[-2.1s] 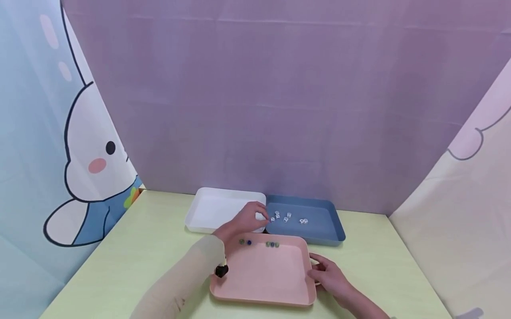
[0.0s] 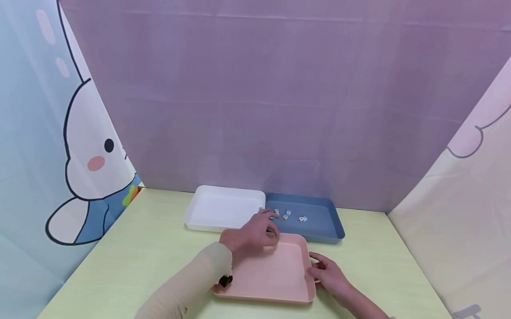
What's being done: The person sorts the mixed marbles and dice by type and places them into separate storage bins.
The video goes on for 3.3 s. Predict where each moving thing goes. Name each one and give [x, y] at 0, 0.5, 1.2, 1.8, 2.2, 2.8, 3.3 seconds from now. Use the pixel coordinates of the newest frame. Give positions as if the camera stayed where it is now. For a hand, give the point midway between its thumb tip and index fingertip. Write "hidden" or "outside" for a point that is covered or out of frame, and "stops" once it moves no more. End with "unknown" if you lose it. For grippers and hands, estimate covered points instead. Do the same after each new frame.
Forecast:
green glass marble: [277, 236] [273, 232] [265, 218] [263, 210] hidden hidden hidden
left hand: [275, 240] [271, 234] [265, 220] [263, 211] [262, 212] [262, 214] [265, 220]

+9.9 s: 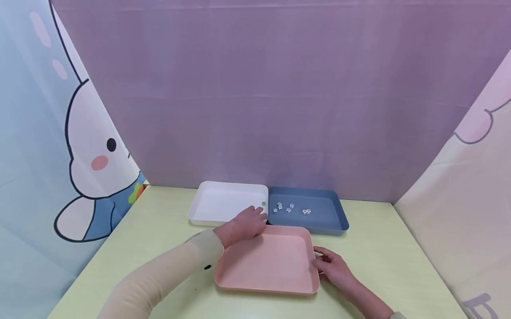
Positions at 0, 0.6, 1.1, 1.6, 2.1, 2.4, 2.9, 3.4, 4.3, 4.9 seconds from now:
green glass marble: [259, 232] [261, 231] [267, 219] [267, 205] [266, 201] hidden hidden hidden [256, 208] [256, 208]
left hand: [255, 232] [260, 234] [267, 221] [267, 208] [266, 202] [266, 204] [266, 206] [264, 208] [250, 233] [242, 234]

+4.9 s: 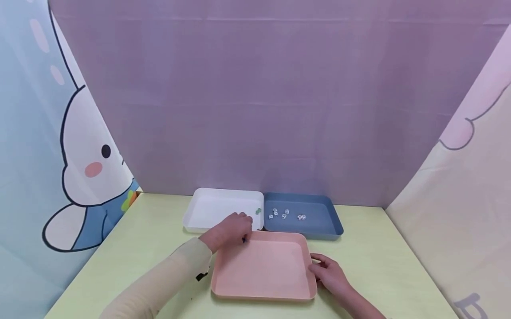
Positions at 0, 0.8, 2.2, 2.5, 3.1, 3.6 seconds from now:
dark blue glass marble: [245, 239] hidden [261, 211] [261, 212] [256, 219] [252, 227]
left hand: [240, 239] [251, 242] [261, 212] stops

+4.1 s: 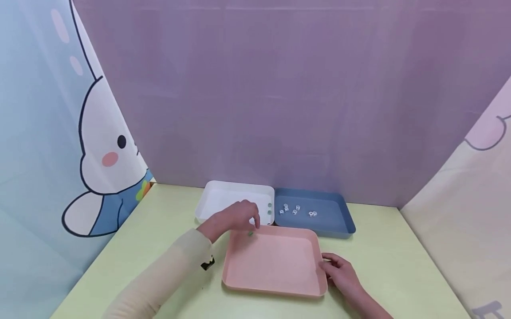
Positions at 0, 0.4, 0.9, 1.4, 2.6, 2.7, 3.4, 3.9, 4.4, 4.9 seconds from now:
green glass marble: [251, 233] [250, 233] [250, 233] [250, 233] [269, 212] [271, 208] [272, 204] [271, 205] [269, 207] [267, 208]
left hand: [254, 230] [247, 235] [246, 233] [245, 233] [269, 214] [271, 210] [272, 206] [272, 206] [273, 207] [261, 219]

